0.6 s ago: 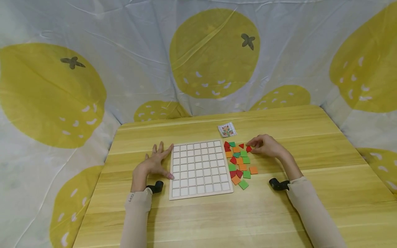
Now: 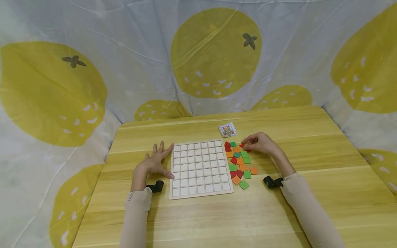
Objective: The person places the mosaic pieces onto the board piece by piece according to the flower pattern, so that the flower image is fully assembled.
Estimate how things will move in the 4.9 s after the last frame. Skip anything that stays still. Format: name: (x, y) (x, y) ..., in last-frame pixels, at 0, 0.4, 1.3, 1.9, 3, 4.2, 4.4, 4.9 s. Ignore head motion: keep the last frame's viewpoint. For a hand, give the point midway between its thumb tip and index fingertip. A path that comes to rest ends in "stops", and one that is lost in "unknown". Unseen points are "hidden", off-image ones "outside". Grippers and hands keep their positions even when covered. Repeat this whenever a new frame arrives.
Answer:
red quarter-circle mosaic piece: (249, 149) (249, 149) (249, 146) (223, 146) (207, 150) stops
right hand: (240, 146) (243, 146) (247, 147) (220, 147) (203, 150) (229, 143) (237, 143) (240, 146)

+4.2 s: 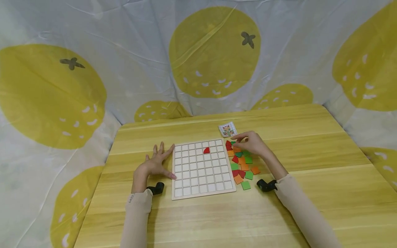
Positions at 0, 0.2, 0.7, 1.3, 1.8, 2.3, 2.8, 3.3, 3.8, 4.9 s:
red triangle mosaic piece: (242, 146) (242, 146) (243, 146) (242, 145) (242, 142) (224, 142) (202, 148) (199, 150) stops
right hand: (229, 143) (237, 143) (240, 146) (240, 146) (239, 144) (221, 144) (198, 150) (196, 151) (195, 151) (226, 142)

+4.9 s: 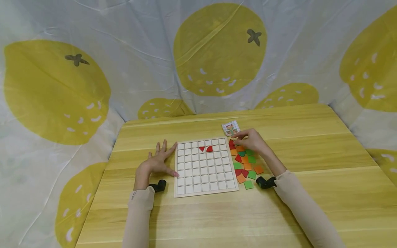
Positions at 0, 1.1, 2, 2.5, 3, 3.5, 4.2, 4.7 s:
red quarter-circle mosaic piece: (231, 143) (232, 140) (229, 139) (203, 146) (197, 150) stops
right hand: (229, 141) (229, 141) (224, 141) (200, 148) (191, 151) (191, 151) (190, 151) (205, 144)

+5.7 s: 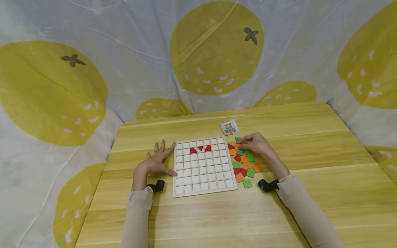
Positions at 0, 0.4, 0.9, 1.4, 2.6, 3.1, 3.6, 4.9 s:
orange square mosaic piece: (238, 146) (238, 146) (238, 146) (238, 145) (237, 144) (238, 144) (212, 152) (208, 154)
right hand: (234, 146) (236, 146) (236, 145) (235, 146) (235, 145) (234, 145) (210, 153) (206, 153)

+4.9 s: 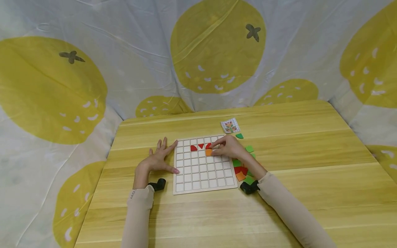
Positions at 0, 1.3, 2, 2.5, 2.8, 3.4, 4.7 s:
orange square mosaic piece: (234, 151) (234, 151) (233, 149) (237, 146) (238, 146) (239, 145) (206, 153)
right hand: (207, 151) (233, 152) (232, 149) (236, 146) (237, 144) (236, 146) (203, 155)

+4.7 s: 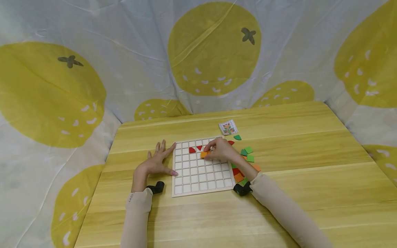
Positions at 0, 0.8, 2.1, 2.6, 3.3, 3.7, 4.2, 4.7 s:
orange square mosaic piece: (243, 159) (243, 159) (243, 159) (243, 159) (238, 152) (237, 149) (205, 153) (195, 156)
right hand: (201, 157) (196, 156) (228, 148) (237, 156) (235, 153) (234, 151) (202, 154) (191, 158)

